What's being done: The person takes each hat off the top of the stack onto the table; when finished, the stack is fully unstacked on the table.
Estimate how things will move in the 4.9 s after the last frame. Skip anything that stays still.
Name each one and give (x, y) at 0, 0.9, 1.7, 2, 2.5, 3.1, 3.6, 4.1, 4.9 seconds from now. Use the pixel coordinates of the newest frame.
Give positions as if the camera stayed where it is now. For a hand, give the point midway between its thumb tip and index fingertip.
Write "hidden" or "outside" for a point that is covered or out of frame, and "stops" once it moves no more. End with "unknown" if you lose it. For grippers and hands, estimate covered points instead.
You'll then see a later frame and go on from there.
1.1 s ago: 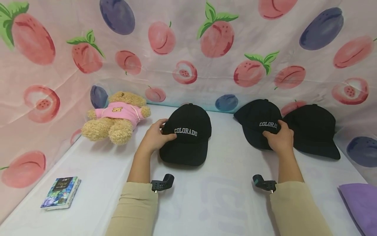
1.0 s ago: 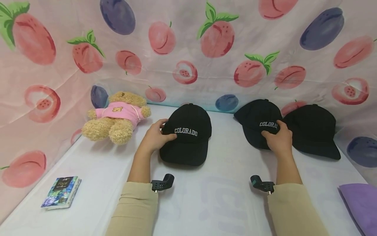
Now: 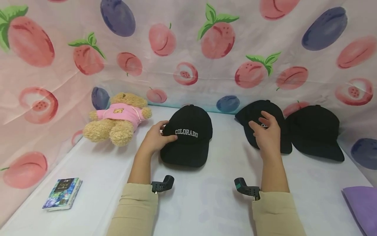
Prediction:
black COLORADO cap: (187, 135) (187, 135) (187, 135) (187, 135) (187, 135) (186, 136) (186, 134) (188, 129) (192, 122)
left hand: (173, 129) (173, 130) (173, 130) (173, 129) (174, 129) (173, 130) (173, 128) (174, 124) (178, 116)
right hand: (258, 115) (229, 119) (214, 128) (210, 132) (208, 134) (206, 134) (205, 134) (207, 129) (213, 122)

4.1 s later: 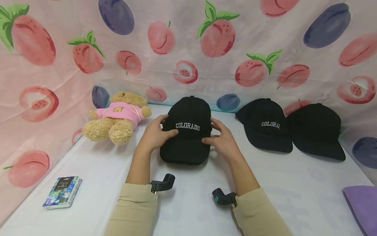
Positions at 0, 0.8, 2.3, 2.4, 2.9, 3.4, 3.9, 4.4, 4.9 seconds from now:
black COLORADO cap: (187, 128) (192, 122) (219, 116) (221, 117) (228, 120) (233, 122) (235, 126) (231, 128) (226, 125)
left hand: (173, 123) (177, 115) (203, 109) (205, 109) (213, 112) (219, 116) (220, 121) (218, 123) (213, 120)
right hand: (207, 128) (212, 121) (240, 117) (241, 117) (248, 119) (253, 121) (253, 124) (249, 125) (242, 123)

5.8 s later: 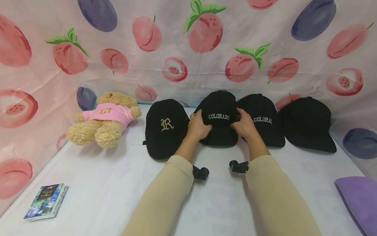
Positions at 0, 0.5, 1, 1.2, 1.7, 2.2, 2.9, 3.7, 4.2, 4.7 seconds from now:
right hand: (235, 116) (239, 115) (240, 113) (239, 112) (239, 111) (239, 111) (236, 113) (216, 112) (207, 113) (197, 115)

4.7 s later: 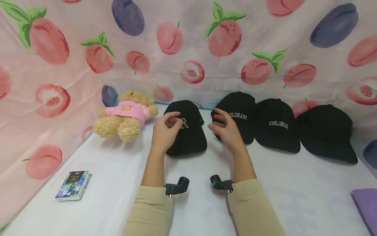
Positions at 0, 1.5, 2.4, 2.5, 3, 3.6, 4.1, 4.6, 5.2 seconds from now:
black cap with gold R: (184, 128) (184, 128) (184, 128) (184, 128) (185, 127) (190, 121) (191, 115) (191, 113) (191, 112)
left hand: (183, 117) (173, 128) (174, 127) (174, 127) (174, 125) (178, 118) (180, 111) (181, 109) (182, 109)
right hand: (212, 116) (198, 128) (199, 128) (199, 128) (199, 127) (204, 123) (205, 117) stops

